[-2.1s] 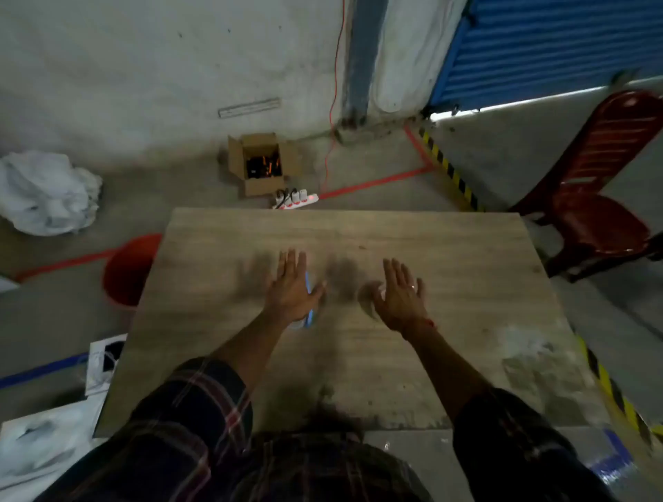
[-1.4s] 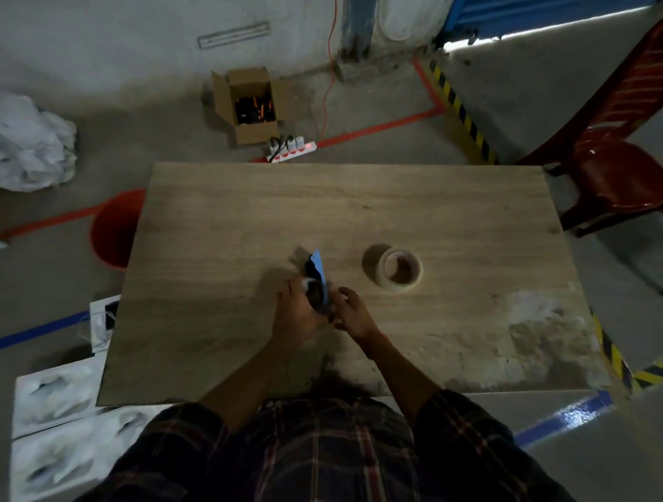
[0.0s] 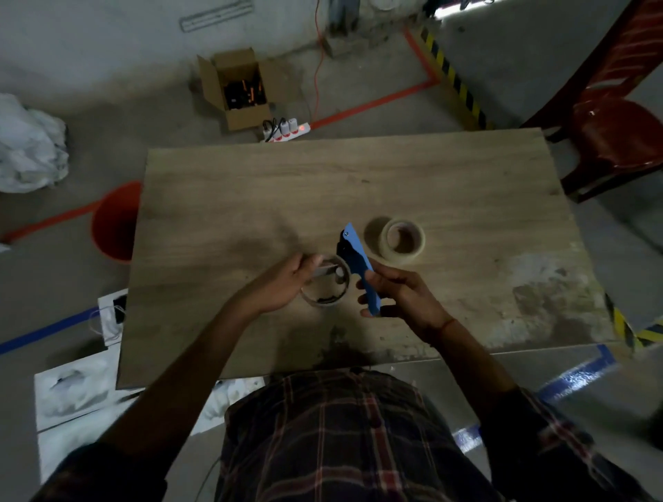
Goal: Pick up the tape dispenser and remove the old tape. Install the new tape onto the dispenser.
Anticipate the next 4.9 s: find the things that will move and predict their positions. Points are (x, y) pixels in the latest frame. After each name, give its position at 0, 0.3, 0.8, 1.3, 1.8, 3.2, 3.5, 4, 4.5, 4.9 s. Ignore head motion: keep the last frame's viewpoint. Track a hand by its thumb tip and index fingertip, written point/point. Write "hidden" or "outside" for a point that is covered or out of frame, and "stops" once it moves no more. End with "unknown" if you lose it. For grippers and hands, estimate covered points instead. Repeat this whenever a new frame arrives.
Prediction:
blue and black tape dispenser: (354, 266) (370, 269) (373, 278) (363, 276) (342, 265) (338, 257) (341, 255) (350, 247) (353, 249) (351, 253)
empty white tape core: (325, 281) (295, 249) (258, 256) stops
full roll of clear tape: (402, 240) (402, 240) (402, 240) (402, 240) (400, 236) (416, 286) (406, 292) (374, 287) (372, 292) (368, 296)
left hand: (320, 252)/(320, 265) (274, 232)/(290, 241) (280, 256)/(244, 265) (360, 278)/(356, 287) (346, 271)/(348, 279) (348, 258)/(339, 252) (351, 255)/(344, 245) (342, 258)/(357, 257) (337, 267)/(363, 269) (341, 268)/(355, 268)
right hand: (366, 274)/(360, 261) (379, 280)/(379, 268) (382, 290)/(382, 277) (389, 266)/(381, 275) (415, 257)/(400, 234) (386, 310)/(415, 281) (423, 289)/(423, 274) (418, 267)/(392, 276) (403, 272)/(386, 275) (411, 275)/(390, 272)

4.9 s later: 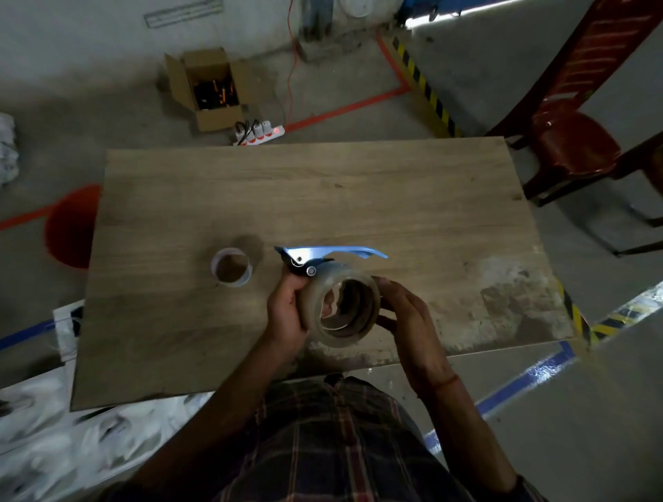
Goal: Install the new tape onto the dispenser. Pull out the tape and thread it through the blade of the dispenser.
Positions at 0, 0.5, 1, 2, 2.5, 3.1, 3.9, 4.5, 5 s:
blue and black tape dispenser: (322, 261) (327, 265) (322, 273) (353, 280) (353, 281) (346, 286) (348, 281) (350, 290) (355, 278)
full roll of clear tape: (340, 304) (342, 310) (340, 313) (358, 327) (351, 336) (341, 344) (337, 352) (334, 358) hidden
left hand: (312, 275)/(327, 276) (318, 289)/(318, 264) (325, 279)/(313, 260) (376, 300)/(348, 271) (382, 305)/(350, 274) (366, 296)/(349, 290) (367, 276)/(349, 258) (366, 294)/(349, 280) (369, 278)/(345, 261)
right hand: (382, 282)/(362, 279) (354, 268)/(353, 267) (358, 273)/(359, 270) (384, 256)/(382, 252) (379, 271)/(375, 271) (348, 264)/(348, 260) (359, 268)/(358, 268) (364, 243)/(361, 241) (384, 232)/(382, 229)

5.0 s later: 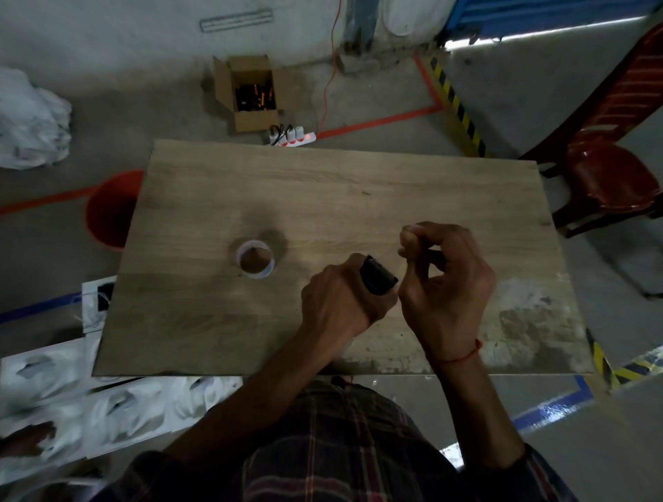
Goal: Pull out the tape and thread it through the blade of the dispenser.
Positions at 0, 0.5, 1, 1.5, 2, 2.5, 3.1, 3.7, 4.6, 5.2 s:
blue and black tape dispenser: (377, 278) (378, 290) (371, 295) (370, 291) (376, 288) (375, 284) (373, 290) (364, 295) (361, 289) (368, 297)
full roll of clear tape: hidden hidden hidden hidden hidden hidden (361, 303) (350, 307) (345, 303) (352, 311)
left hand: (392, 280)/(369, 261) (401, 294)/(370, 272) (399, 298)/(368, 276) (398, 295)/(365, 261) (393, 284)/(372, 276) (401, 291)/(373, 272) (403, 296)/(373, 255) (392, 307)/(365, 263) (380, 302)/(360, 258) (386, 311)/(368, 267)
right hand: (413, 233)/(411, 231) (451, 209)/(446, 208) (461, 223)/(452, 228) (407, 277)/(451, 225) (392, 274)/(440, 216) (401, 255)/(452, 202) (391, 274)/(421, 241) (379, 276)/(404, 252) (369, 267)/(401, 246) (381, 284)/(397, 274)

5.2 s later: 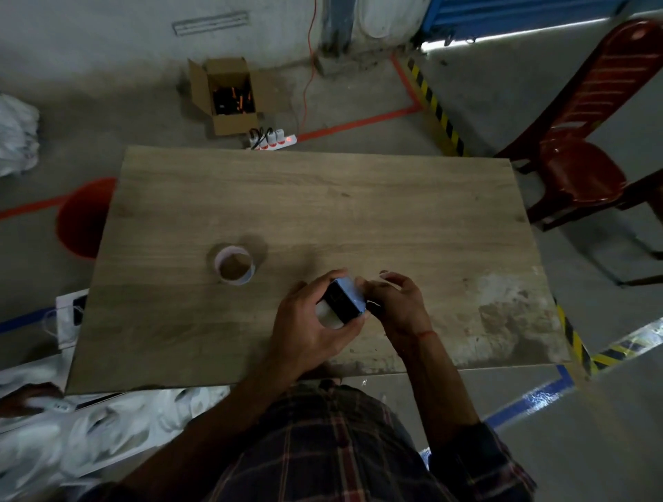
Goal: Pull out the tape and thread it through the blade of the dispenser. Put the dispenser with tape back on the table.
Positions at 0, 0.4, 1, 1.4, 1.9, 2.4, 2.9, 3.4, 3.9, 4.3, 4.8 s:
blue and black tape dispenser: (345, 300) (344, 305) (330, 292) (341, 298) (354, 286) (354, 283) (358, 281) (359, 276) (365, 285) (362, 277) (360, 272)
full roll of clear tape: (329, 315) (325, 321) (314, 340) (312, 321) (324, 304) (326, 301) (323, 288) (321, 284) (330, 291) (324, 289) (333, 298)
left hand: (363, 313)/(344, 270) (360, 320)/(340, 275) (353, 293)/(334, 286) (339, 267)/(331, 289) (326, 279)/(328, 280) (325, 273)/(328, 275) (322, 277)/(315, 266) (319, 294)/(307, 273) (331, 302)/(316, 276) (337, 303)/(320, 280) (312, 265)/(323, 272)
right hand: (359, 286)/(375, 275) (359, 288)/(378, 279) (335, 356)/(344, 323) (353, 315)/(343, 310) (367, 290)/(351, 297) (363, 272)/(335, 278) (368, 272)/(340, 272) (370, 269)/(345, 275) (378, 274)/(350, 280) (372, 271)/(350, 280) (371, 264)/(349, 274)

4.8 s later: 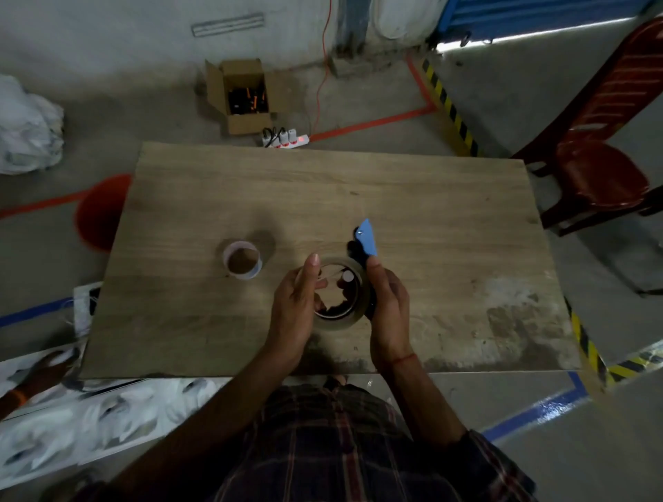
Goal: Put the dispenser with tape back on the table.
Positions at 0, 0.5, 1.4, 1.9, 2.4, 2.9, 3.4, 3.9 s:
blue and black tape dispenser: (364, 267) (378, 254) (363, 277) (350, 270) (339, 257) (334, 253) stops
full roll of clear tape: (336, 292) (349, 270) (341, 295) (332, 288) (321, 268) stops
left hand: (315, 257)/(327, 267) (329, 275)/(332, 277) (341, 293)/(320, 274) (330, 287)/(326, 274) (317, 264)/(311, 260) (314, 268)/(299, 263) (320, 256)/(300, 261) (317, 266)/(301, 267)
right hand: (374, 260)/(352, 269) (389, 252)/(354, 256) (363, 270)/(339, 285) (337, 270)/(333, 284) (326, 262)/(334, 275) (328, 261)/(339, 267) (349, 269)/(349, 266) (338, 270)/(342, 266)

